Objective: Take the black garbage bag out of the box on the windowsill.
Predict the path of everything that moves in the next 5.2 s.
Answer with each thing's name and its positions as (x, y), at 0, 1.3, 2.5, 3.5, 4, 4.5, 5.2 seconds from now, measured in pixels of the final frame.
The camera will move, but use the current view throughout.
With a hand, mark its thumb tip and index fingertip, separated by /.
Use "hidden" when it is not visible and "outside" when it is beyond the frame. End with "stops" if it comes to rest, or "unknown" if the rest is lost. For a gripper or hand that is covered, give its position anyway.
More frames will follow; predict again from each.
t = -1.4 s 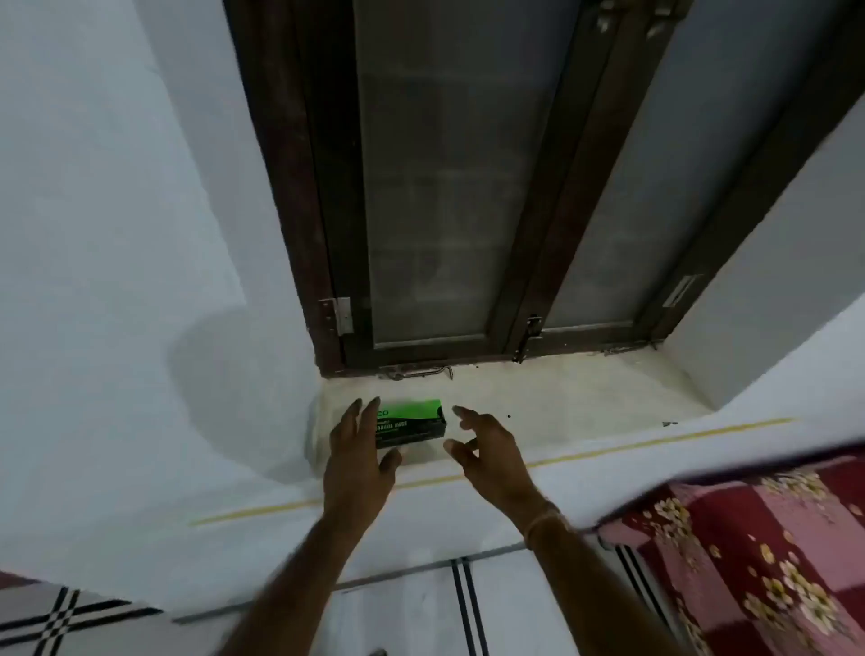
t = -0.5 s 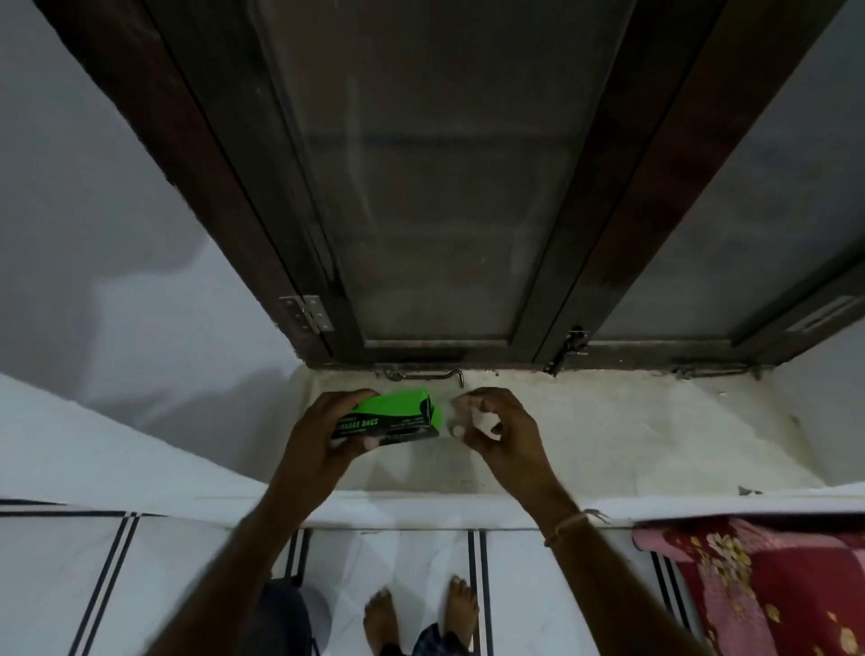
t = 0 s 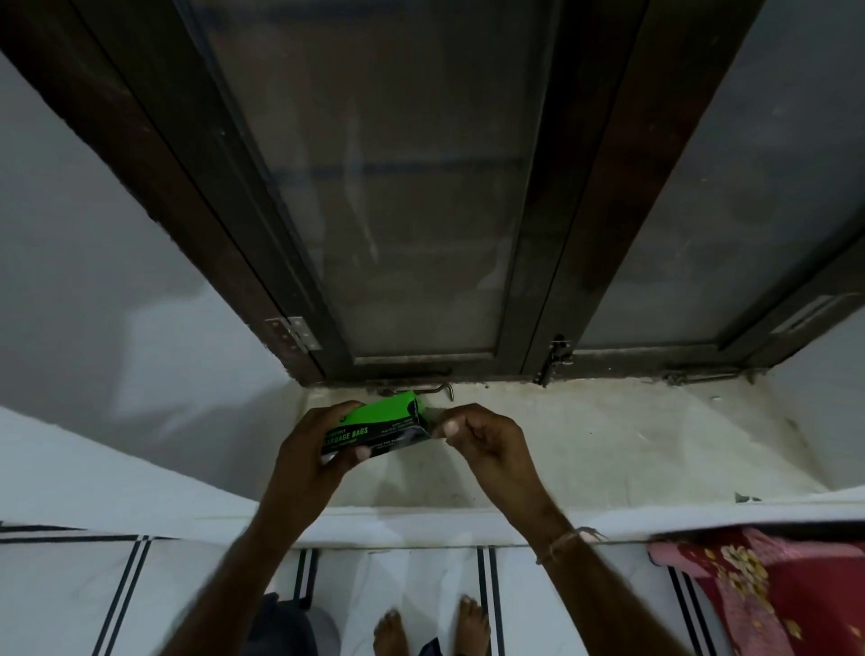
roll of black garbage bags: hidden (463, 416) (407, 495) (329, 569) (336, 561) (370, 544) (393, 546)
black garbage bag: hidden hidden (441, 469) (381, 565) (393, 551) (430, 530) (447, 529)
left hand: (366, 449)/(357, 407) (362, 438)/(365, 393) (393, 449)/(419, 441) (328, 514)/(371, 509) (332, 512)/(378, 506) (366, 484)/(408, 481) (374, 481)/(417, 476)
right hand: (445, 424)/(440, 430) (472, 425)/(472, 406) (450, 443)/(436, 441) (390, 499)/(390, 530) (405, 493)/(401, 518) (425, 477)/(428, 504) (448, 471)/(431, 483)

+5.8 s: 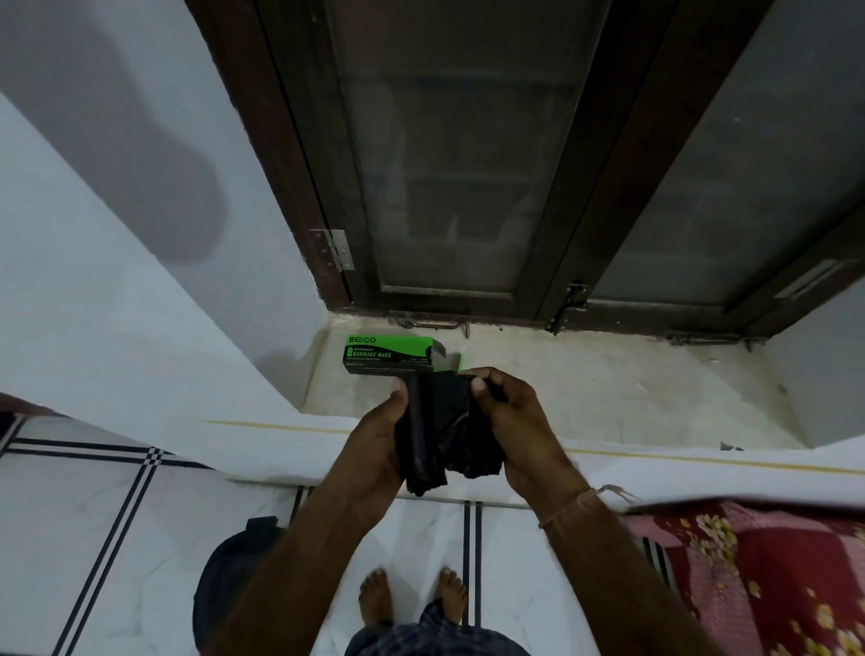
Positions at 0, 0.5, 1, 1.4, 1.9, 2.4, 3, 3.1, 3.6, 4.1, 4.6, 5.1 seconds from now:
green and black garbage bag box: (391, 354) (391, 354) (391, 354) (391, 354) (391, 354) (391, 354) (395, 354) (397, 354) (405, 358) (414, 376) (417, 381) (420, 385)
roll of black garbage bags: (418, 434) (417, 441) (426, 443) (405, 431) (363, 408) (433, 397) (470, 375) (471, 372) (467, 361) hidden hidden hidden
black garbage bag: (470, 427) (473, 435) (470, 437) (479, 447) (515, 459) (459, 466) (507, 420) (507, 417) (477, 416) (475, 428) (481, 436) (484, 441)
left hand: (403, 382)/(439, 386) (413, 388)/(446, 391) (420, 394)/(457, 399) (397, 384)/(399, 389) (340, 368)/(357, 367) (415, 372)/(423, 372) (378, 375)/(387, 336) (379, 373)/(390, 334) (395, 381)/(394, 339) (402, 400)/(397, 356) (403, 405)/(397, 360) (402, 408)/(405, 363)
right hand: (473, 382)/(454, 387) (453, 389)/(446, 398) (453, 394)/(445, 400) (479, 393)/(470, 402) (512, 389)/(490, 411) (457, 401)/(448, 390) (497, 377)/(485, 393) (496, 374)/(485, 391) (482, 366)/(483, 362) (467, 378)/(476, 356) (494, 382)/(502, 358) (471, 389)/(467, 363)

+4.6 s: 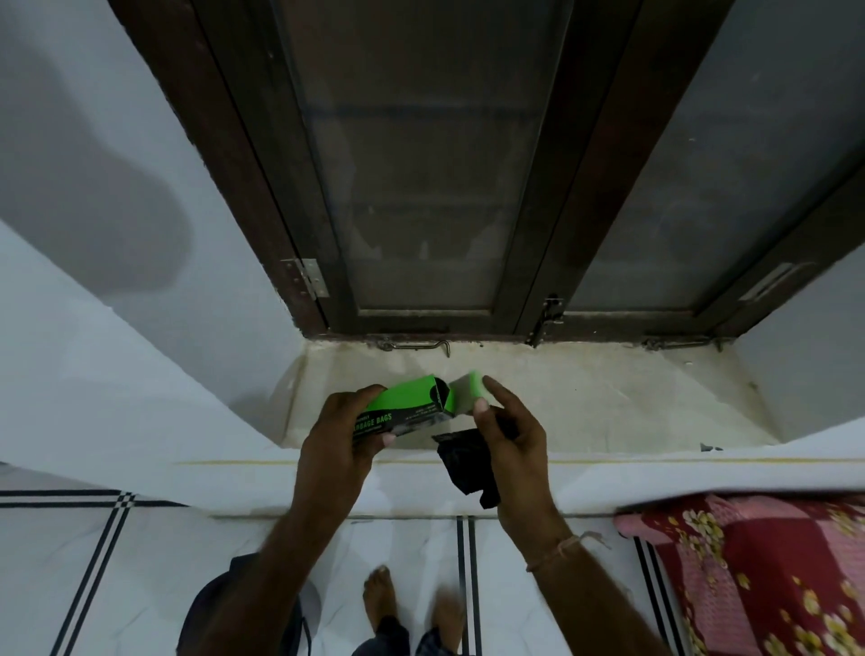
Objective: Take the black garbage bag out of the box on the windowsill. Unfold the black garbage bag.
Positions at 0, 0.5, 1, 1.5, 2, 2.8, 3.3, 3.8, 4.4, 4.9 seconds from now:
black garbage bag: (469, 461) (472, 466) (438, 451) (409, 513) outside outside hidden hidden hidden hidden
left hand: (388, 434)/(379, 388) (387, 437)/(387, 391) (378, 419)/(373, 373) (408, 474)/(400, 478) outside outside unknown
right hand: (478, 405)/(484, 379) (456, 414)/(450, 387) (428, 404)/(434, 387) (418, 432)/(391, 446) (225, 630)/(228, 628) outside unknown

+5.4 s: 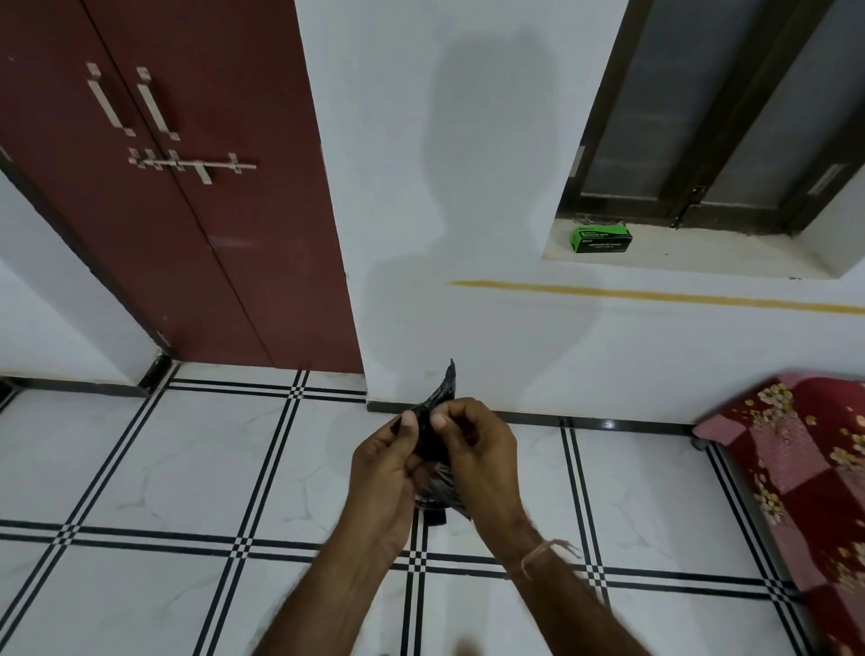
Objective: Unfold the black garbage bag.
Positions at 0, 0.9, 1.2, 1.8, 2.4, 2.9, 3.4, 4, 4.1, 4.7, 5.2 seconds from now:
black garbage bag: (432, 436) (452, 472) (490, 474) (489, 462) (469, 444) (455, 448) (432, 464) (439, 427) (446, 340) (446, 490) (410, 458)
left hand: (416, 417)/(440, 416) (390, 400)/(401, 421) (486, 407)/(482, 407) (510, 448)/(490, 427) (417, 430)/(437, 428) (364, 429)/(357, 414) (360, 404)/(372, 402) (339, 389)/(369, 406) (332, 299)/(359, 310) (356, 418)/(375, 436) (326, 411)/(360, 421)
right hand: (435, 419)/(433, 419) (505, 386)/(490, 400) (503, 362)/(500, 392) (485, 406)/(483, 430) (521, 403)/(501, 415) (542, 405)/(521, 411) (487, 457)/(484, 478) (520, 363)/(514, 367) (532, 265)/(521, 277) (512, 396)/(507, 390) (479, 418)/(487, 395)

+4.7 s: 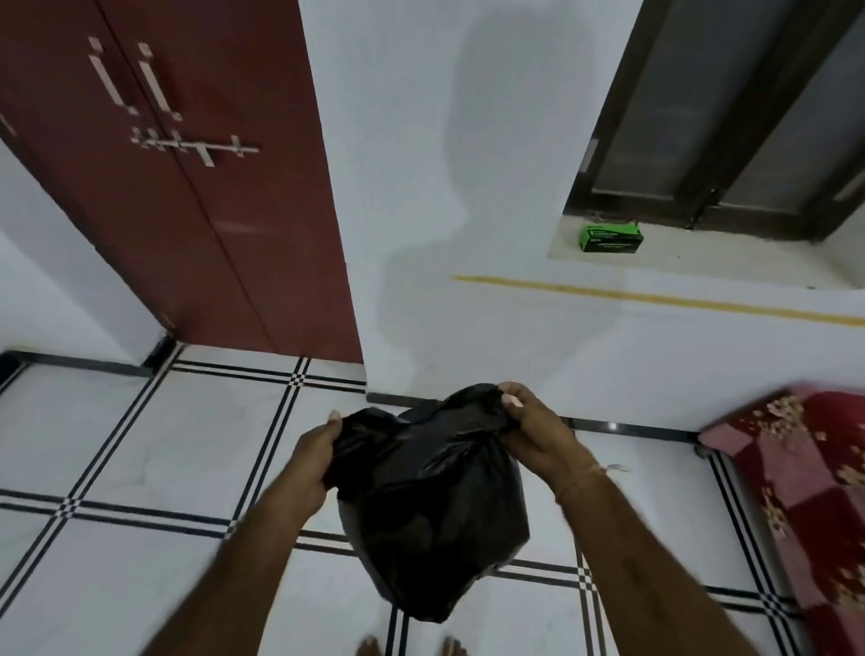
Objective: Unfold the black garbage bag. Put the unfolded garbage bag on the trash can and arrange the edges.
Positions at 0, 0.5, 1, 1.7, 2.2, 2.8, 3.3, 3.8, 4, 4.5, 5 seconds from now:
black garbage bag: (428, 494) (395, 458) (412, 448) (445, 431) (432, 447) (437, 455) (431, 444) (430, 433) stops
left hand: (342, 415)/(361, 434) (311, 406)/(347, 417) (347, 419)/(378, 430) (406, 413)/(422, 412) (389, 427)/(407, 432) (407, 432)/(413, 441) (390, 433)/(394, 429) (390, 425)/(396, 420) (390, 426)/(397, 421) (381, 424)/(386, 418) (381, 427)/(390, 420)
right hand: (503, 400)/(497, 394) (467, 421)/(478, 397) (451, 429)/(463, 403) (473, 414)/(480, 403) (461, 444)/(468, 432) (469, 454)/(469, 450) (474, 443)/(477, 436) (478, 427)/(473, 422) (476, 427)/(472, 423) (471, 426)/(466, 425) (489, 421)/(481, 416)

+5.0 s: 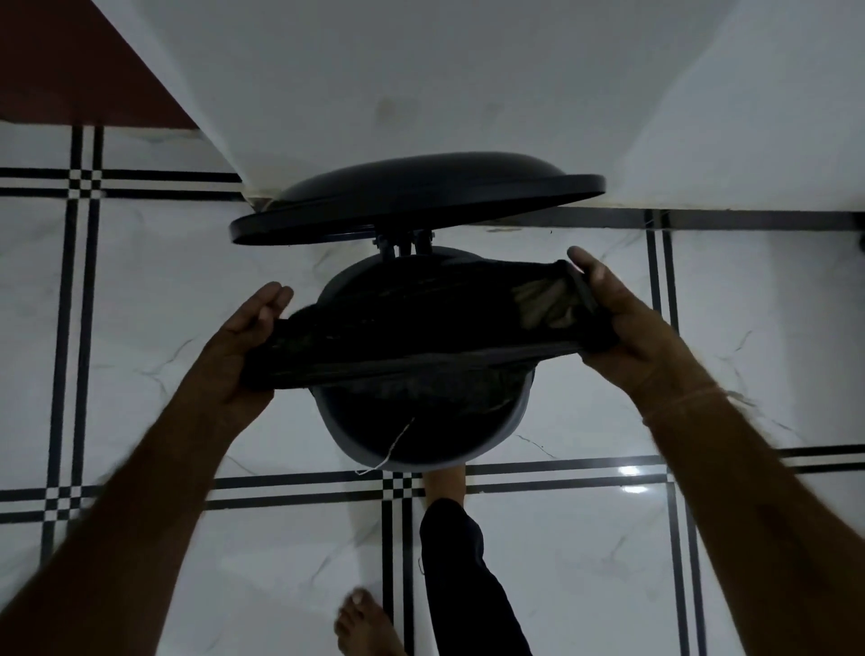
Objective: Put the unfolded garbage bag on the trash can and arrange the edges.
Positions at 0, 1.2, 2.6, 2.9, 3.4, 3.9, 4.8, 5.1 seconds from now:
black garbage bag: (426, 329) (390, 342) (417, 340) (420, 347) (420, 355) (415, 362) (422, 351) (425, 353)
left hand: (275, 314)/(293, 295) (269, 304)/(301, 311) (308, 385)/(311, 387) (298, 408)/(327, 412) (319, 433)/(337, 441) (340, 439)/(341, 445) (353, 436)/(347, 434) (344, 430)/(352, 435)
right hand: (589, 266)/(563, 255) (482, 359)/(457, 338) (542, 341)/(518, 342) (539, 382)/(537, 383) (529, 423)/(514, 425) (489, 451)/(448, 461) (541, 378)/(511, 388) (537, 397)/(514, 401)

